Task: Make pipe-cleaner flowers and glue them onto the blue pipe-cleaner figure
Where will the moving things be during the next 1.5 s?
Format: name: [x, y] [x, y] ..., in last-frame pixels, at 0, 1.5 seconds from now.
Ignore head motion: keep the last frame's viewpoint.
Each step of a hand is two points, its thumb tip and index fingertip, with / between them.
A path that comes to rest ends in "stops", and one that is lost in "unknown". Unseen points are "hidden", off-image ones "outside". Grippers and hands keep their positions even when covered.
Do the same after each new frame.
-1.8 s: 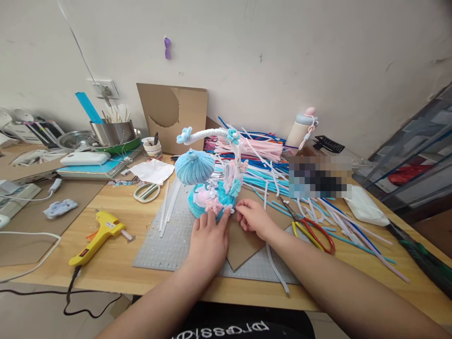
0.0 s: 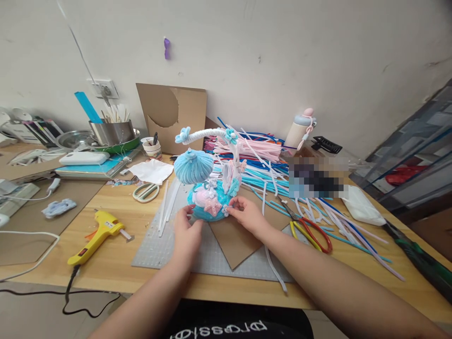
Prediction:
right hand: [226, 208]/[229, 207] [249, 201]/[246, 193]

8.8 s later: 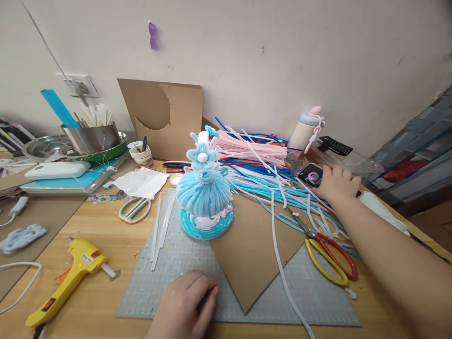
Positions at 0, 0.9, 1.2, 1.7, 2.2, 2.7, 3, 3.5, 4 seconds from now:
left hand: [212, 288]/[218, 295] [213, 290]/[217, 296] [212, 288]/[217, 294] [213, 289]/[219, 297] [209, 288]/[216, 294] [210, 279]/[218, 281] [228, 264]/[232, 262] [226, 269]/[232, 279] [219, 274]/[219, 288]
right hand: [307, 183]/[324, 169] [309, 183]/[324, 169] [309, 184]/[324, 169] [310, 182]/[323, 170] [265, 161]/[267, 162] [245, 203]/[246, 199] [248, 257]/[233, 240] [256, 288]/[237, 247] [322, 172]/[327, 178]

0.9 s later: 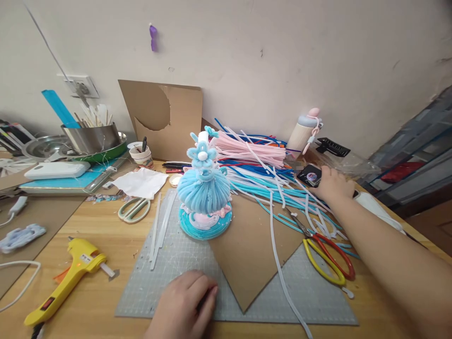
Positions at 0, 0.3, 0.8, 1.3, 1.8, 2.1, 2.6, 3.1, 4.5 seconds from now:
left hand: [211, 289]/[216, 296] [210, 287]/[216, 294] [211, 288]/[217, 296] [208, 288]/[215, 294] [209, 278]/[216, 280] [226, 263]/[230, 261] [224, 269]/[230, 278] [217, 273]/[218, 287] [225, 279]/[229, 286]
right hand: [307, 184]/[322, 170] [307, 185]/[321, 170] [308, 182]/[321, 171] [263, 162]/[265, 163] [243, 203]/[245, 199] [246, 256]/[232, 239] [253, 286]/[236, 247] [318, 173]/[324, 179] [311, 184]/[326, 171]

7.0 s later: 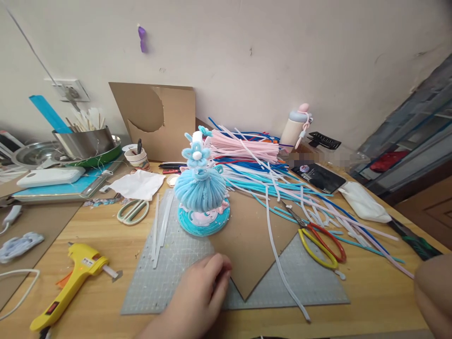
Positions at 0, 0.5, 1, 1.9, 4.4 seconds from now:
long white pipe cleaner: [275, 254] [275, 254] [275, 254] [300, 241] hidden
bundle of pink pipe cleaners: [244, 146] [244, 146] [244, 146] [244, 146] [242, 134]

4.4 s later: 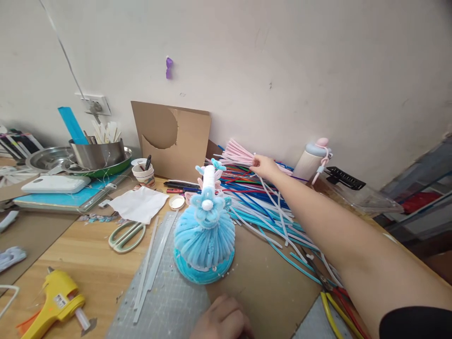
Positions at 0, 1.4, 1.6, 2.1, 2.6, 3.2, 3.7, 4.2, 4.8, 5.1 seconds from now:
green pipe cleaner: hidden hidden hidden [241, 152] [290, 117] [328, 240] [242, 325] outside [247, 338] outside
red pipe cleaner: hidden hidden hidden [255, 148] [286, 122] [321, 223] [312, 301] [334, 278] outside [284, 336]
dark blue pipe cleaner: hidden hidden hidden hidden [286, 97] [325, 170] [397, 305] stops
right hand: [252, 166]/[252, 164] [240, 180]/[233, 177] [236, 182]/[234, 181] [247, 153]/[248, 158] [292, 105]/[288, 108] [329, 226]/[349, 254] [260, 331]/outside [326, 321]/[298, 300] outside [299, 313]/[287, 307]

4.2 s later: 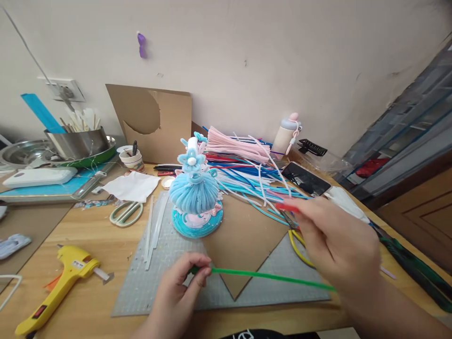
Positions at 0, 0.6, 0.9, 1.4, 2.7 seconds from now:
green pipe cleaner: [265, 276] [232, 261] [233, 270] [224, 272] [224, 272]
red pipe cleaner: [286, 207] [214, 265] [258, 257] [206, 246] [212, 232]
dark blue pipe cleaner: [328, 221] [328, 221] [328, 221] [314, 218] [229, 233]
left hand: [207, 268]/[210, 266] [188, 270]/[190, 276] [180, 269]/[181, 275] [173, 264]/[173, 254] [192, 272]/[206, 249]
right hand: [276, 227]/[262, 224] [238, 260]/[239, 271] [268, 241]/[262, 241] [316, 218]/[313, 217] [263, 169]/[256, 169]

